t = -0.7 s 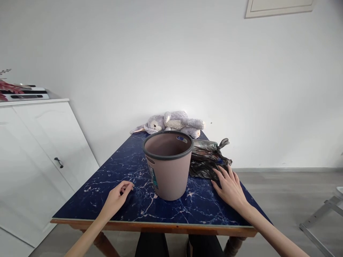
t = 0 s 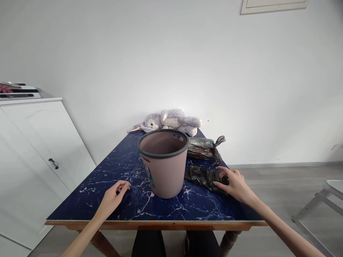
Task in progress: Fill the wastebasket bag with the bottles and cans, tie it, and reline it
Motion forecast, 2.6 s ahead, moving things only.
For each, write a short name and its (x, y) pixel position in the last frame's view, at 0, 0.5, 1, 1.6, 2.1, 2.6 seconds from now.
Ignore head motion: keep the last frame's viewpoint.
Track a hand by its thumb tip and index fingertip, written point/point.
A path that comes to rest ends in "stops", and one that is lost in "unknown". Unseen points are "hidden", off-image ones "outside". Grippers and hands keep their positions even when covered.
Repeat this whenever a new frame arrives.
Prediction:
empty black bin liner: (206, 178) (210, 190) (211, 192) (199, 205) outside hidden
left hand: (129, 183)/(130, 187) (130, 183)/(131, 187) (128, 182)/(129, 186) (186, 208)/(189, 222) (166, 228)/outside outside/(153, 252)
right hand: (216, 180)/(216, 170) (221, 205)/(217, 191) (223, 182)/(225, 182) (211, 242)/(211, 256) (221, 232)/(212, 216) outside

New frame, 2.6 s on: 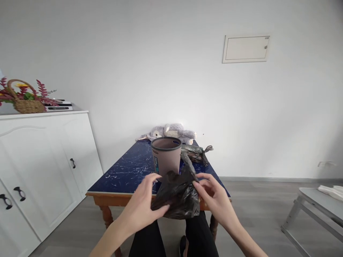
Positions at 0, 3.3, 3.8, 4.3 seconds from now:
empty black bin liner: (178, 196) (169, 151) (166, 147) (156, 152)
left hand: (165, 203)/(162, 180) (150, 148)/(153, 141) (154, 140)/(159, 145) (141, 150)/(140, 151)
right hand: (195, 182)/(195, 178) (168, 141)/(163, 143) (167, 136)/(161, 134) unknown

